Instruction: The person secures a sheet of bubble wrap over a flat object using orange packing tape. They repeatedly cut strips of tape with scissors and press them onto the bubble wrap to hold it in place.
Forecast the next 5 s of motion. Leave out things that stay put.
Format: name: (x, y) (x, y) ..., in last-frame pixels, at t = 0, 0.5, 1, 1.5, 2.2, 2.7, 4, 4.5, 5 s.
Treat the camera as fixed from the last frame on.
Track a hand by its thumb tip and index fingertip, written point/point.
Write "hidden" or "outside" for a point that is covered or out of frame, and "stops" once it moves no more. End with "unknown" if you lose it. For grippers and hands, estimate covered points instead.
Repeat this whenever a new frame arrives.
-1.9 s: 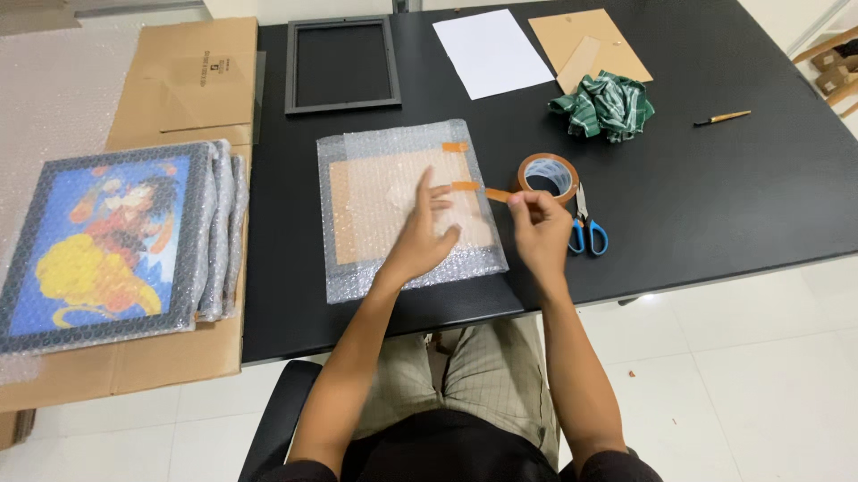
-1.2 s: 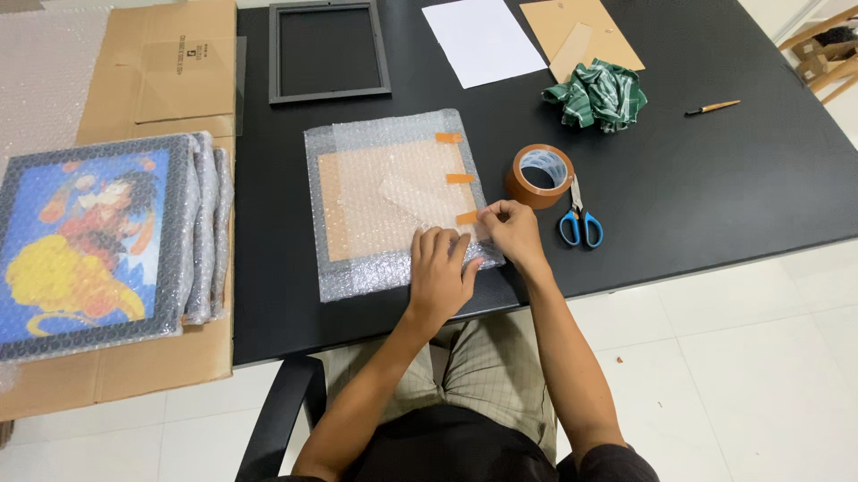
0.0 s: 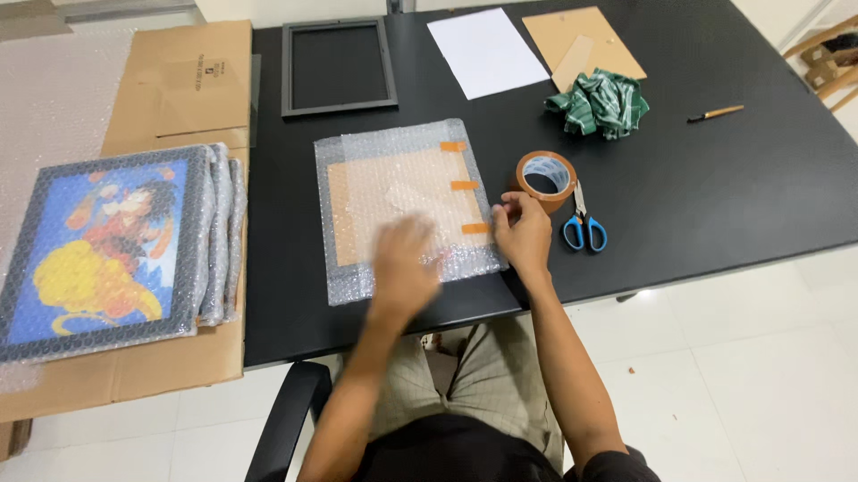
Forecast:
left hand: (447, 251)/(433, 225) (381, 207)/(361, 181) (355, 195)/(340, 173) (326, 216)/(324, 216) (437, 283)/(426, 276) (320, 183)/(322, 166) (374, 171)/(371, 163) (333, 208)/(327, 210) (407, 164)/(408, 149)
right hand: (498, 210)/(503, 200) (433, 197)/(442, 165) (431, 168)/(449, 142) (481, 182)/(480, 181) (393, 152)/(387, 136) (488, 146)/(481, 129) (402, 287)/(397, 264) (482, 223)/(474, 224) (417, 161)/(416, 146)

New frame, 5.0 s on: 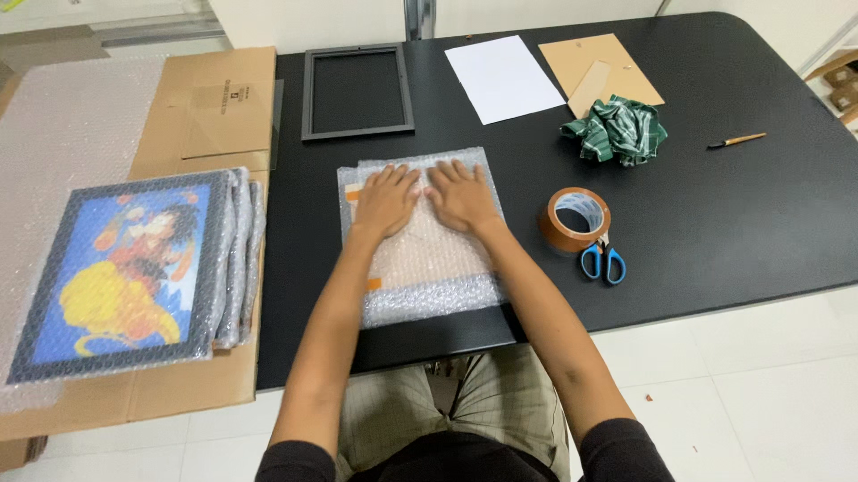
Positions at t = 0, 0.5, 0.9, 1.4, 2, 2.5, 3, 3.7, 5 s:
orange packing tape roll: (575, 218) (575, 218) (563, 220) (575, 238) (572, 237) (572, 236) (568, 230) (553, 230) (543, 248)
left hand: (417, 190)/(419, 175) (427, 192)/(431, 159) (542, 233)/(552, 184) (573, 245)/(577, 232) (567, 251)/(579, 209) (569, 251)/(571, 230) (573, 230)/(582, 204) (559, 244)/(543, 197) (552, 267)/(563, 220)
right hand: (427, 188)/(427, 173) (520, 220)/(525, 205) (560, 244)/(566, 233) (573, 263)/(601, 240) (587, 247)/(598, 234) (587, 247)/(591, 240) (589, 217)/(583, 209) (571, 237)/(570, 232) (552, 275)/(563, 249)

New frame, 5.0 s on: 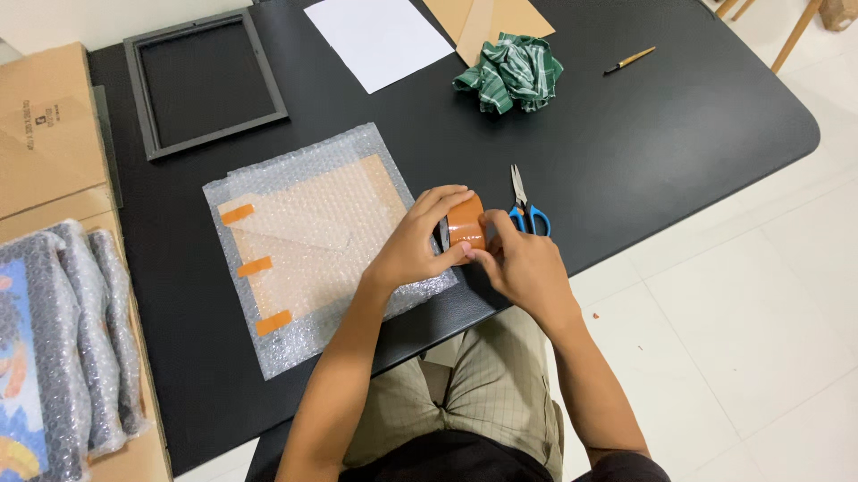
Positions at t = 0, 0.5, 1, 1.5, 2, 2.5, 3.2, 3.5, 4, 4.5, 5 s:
left hand: (473, 250)/(474, 196) (471, 246)/(468, 193) (469, 247)/(470, 196) (467, 247)/(468, 195) (468, 249)/(469, 195) (471, 245)/(468, 193) (471, 246)/(468, 193) (473, 245)/(468, 193) (466, 232)/(475, 213) (464, 208)/(463, 210) (468, 201)/(466, 201)
right hand: (476, 256)/(481, 225) (477, 250)/(481, 223) (472, 253)/(483, 249) (472, 251)/(480, 231) (473, 249)/(475, 225) (492, 231)/(479, 222) (489, 233)/(490, 224) (485, 228)/(481, 225) (485, 222)/(484, 227) (488, 211)/(486, 216) (492, 206)/(488, 208)

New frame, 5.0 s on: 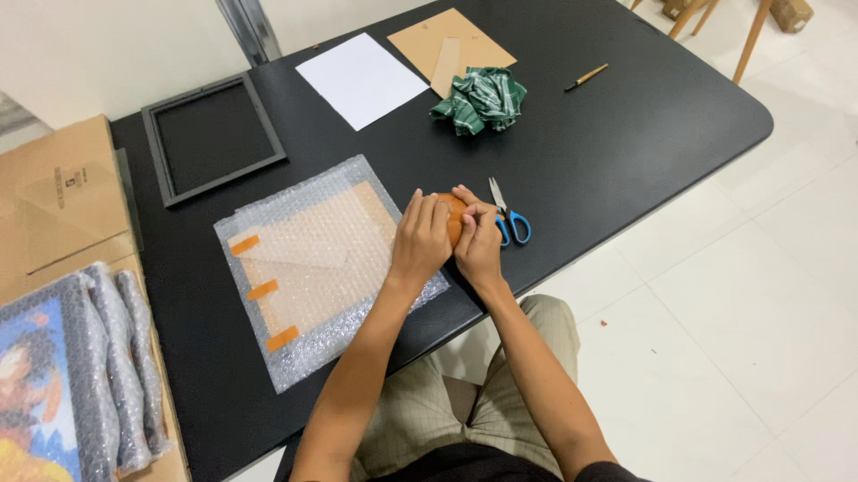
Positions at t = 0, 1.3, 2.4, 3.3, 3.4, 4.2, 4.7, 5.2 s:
orange packing tape roll: (452, 220) (450, 222) (449, 222) (452, 220) (452, 220) (450, 221) (433, 220) (431, 183)
blue-handled scissors: (507, 214) (494, 204) (499, 223) (491, 206) (492, 206) (506, 211) (499, 221) (499, 221)
strip of orange tape: hidden hidden hidden hidden hidden (446, 181) (408, 182) (366, 211)
left hand: (447, 210)/(445, 210) (440, 208)/(442, 215) (444, 237)/(446, 203) (446, 241)/(449, 206) (446, 241)/(450, 206) (449, 241)/(437, 186) (432, 236)/(403, 187) (347, 245)/(364, 210)
right hand: (468, 211)/(465, 215) (459, 218)/(471, 210) (515, 241)/(511, 207) (512, 220)/(496, 201) (512, 220)/(495, 203) (513, 233)/(523, 227) (450, 245)/(450, 228) (429, 206)/(430, 195)

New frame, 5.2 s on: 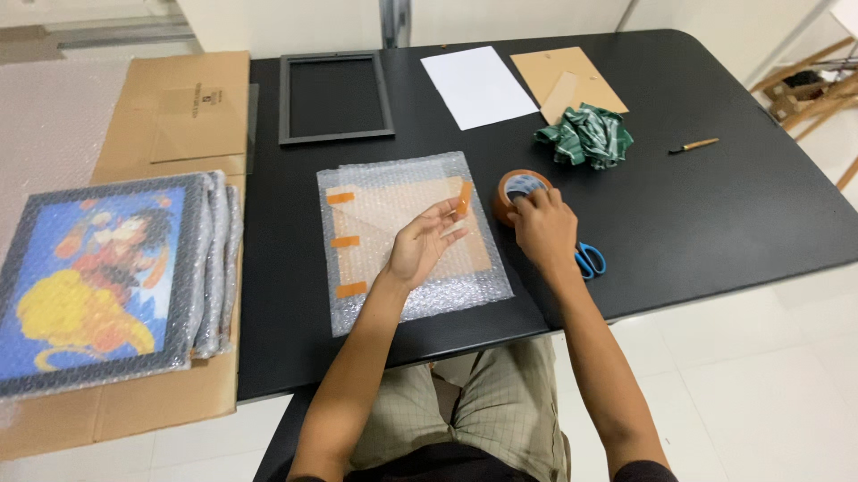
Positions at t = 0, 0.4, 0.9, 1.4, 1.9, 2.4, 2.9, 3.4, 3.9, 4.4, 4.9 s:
strip of orange tape: (464, 199) (441, 202) (444, 152) (396, 160) (396, 159) (399, 158) (404, 155) (398, 160) (390, 156) (398, 159) (401, 143)
left hand: (438, 223)/(460, 198) (405, 226)/(439, 206) (391, 180)/(387, 160) (387, 178)/(385, 169) (385, 168)/(384, 154) (387, 176)/(390, 167) (382, 171)/(388, 158) (382, 166)/(382, 160) (384, 170)/(385, 168) (389, 174)/(389, 174) (388, 176)/(392, 172)
right hand: (514, 216)/(519, 205) (446, 213)/(444, 218) (451, 140)/(452, 138) (400, 149)/(397, 136) (401, 147)/(389, 128) (403, 143)/(396, 122) (411, 143)/(403, 126) (403, 146)/(394, 133) (390, 146)/(390, 129) (402, 145)/(404, 122) (400, 133)/(399, 137)

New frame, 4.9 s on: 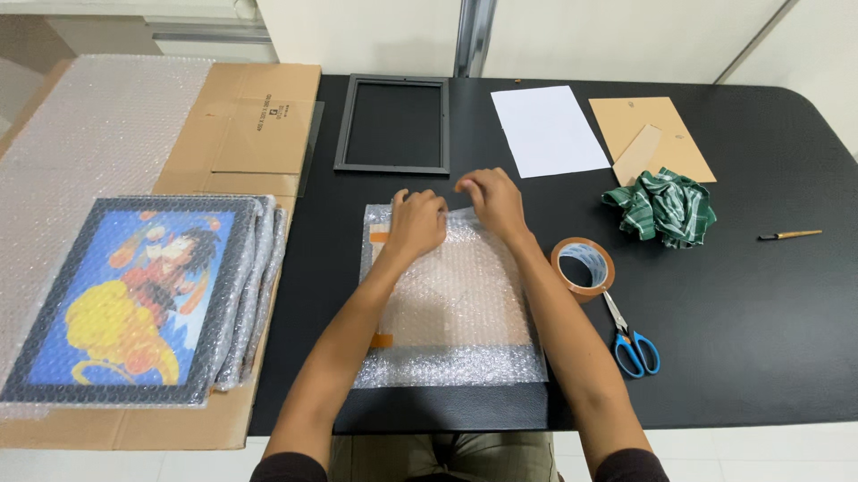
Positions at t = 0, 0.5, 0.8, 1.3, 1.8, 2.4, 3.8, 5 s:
orange packing tape roll: (582, 268) (582, 268) (582, 268) (582, 268) (582, 268) (582, 268) (582, 268) (591, 301)
strip of orange tape: (460, 187) (448, 204) (447, 204) (447, 200) (447, 199) (450, 208) (449, 226) (449, 226)
left hand: (440, 219)/(445, 215) (442, 224)/(439, 203) (442, 224)/(439, 201) (440, 216)/(439, 212) (448, 226)/(442, 225) (451, 237)/(440, 221) (434, 227)/(442, 213) (594, 314)/(591, 297)
right hand: (460, 181)/(458, 184) (449, 195)/(447, 204) (448, 199)/(446, 207) (448, 190)/(445, 198) (443, 192)/(440, 197) (449, 202)/(444, 207) (457, 264)/(460, 244) (582, 324)/(586, 319)

